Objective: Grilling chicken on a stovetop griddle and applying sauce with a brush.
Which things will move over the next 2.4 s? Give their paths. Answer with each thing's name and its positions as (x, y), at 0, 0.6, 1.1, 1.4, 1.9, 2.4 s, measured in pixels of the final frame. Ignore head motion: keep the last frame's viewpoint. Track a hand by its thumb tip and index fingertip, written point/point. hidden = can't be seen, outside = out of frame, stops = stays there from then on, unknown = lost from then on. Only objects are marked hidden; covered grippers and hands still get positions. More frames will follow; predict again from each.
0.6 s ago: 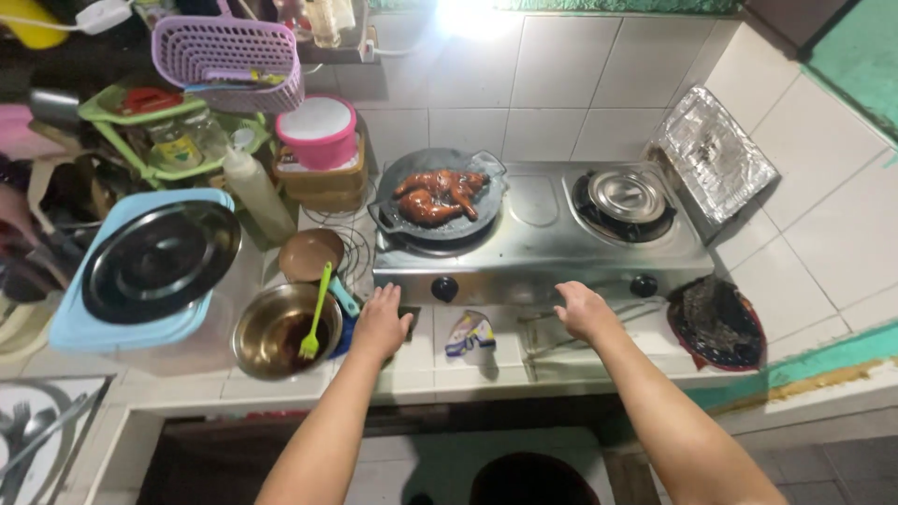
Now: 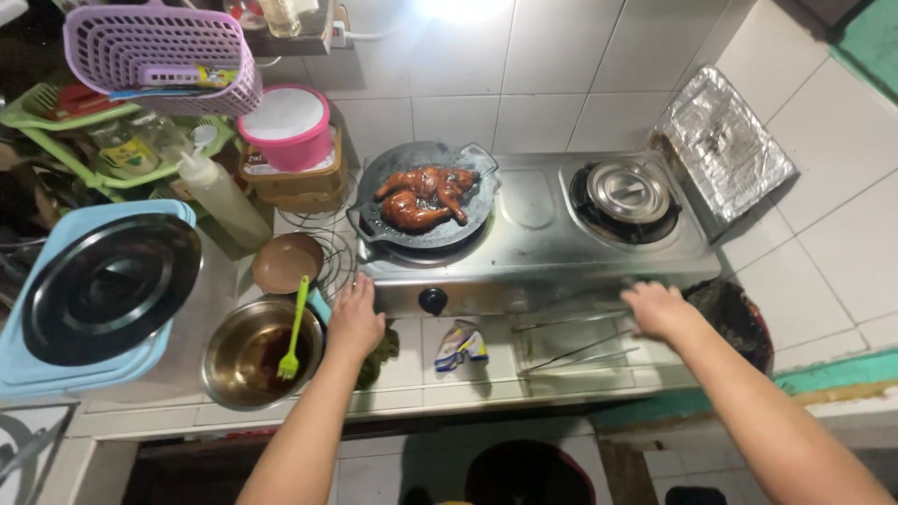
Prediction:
metal kitchen tongs: (586, 338) (603, 325) (551, 263) (528, 268) (514, 283) (513, 283)
right hand: (629, 329)/(623, 292) (662, 322)/(643, 299) (591, 291)/(588, 305) (558, 290)/(553, 302) (538, 313)/(531, 322) (536, 314)/(526, 322)

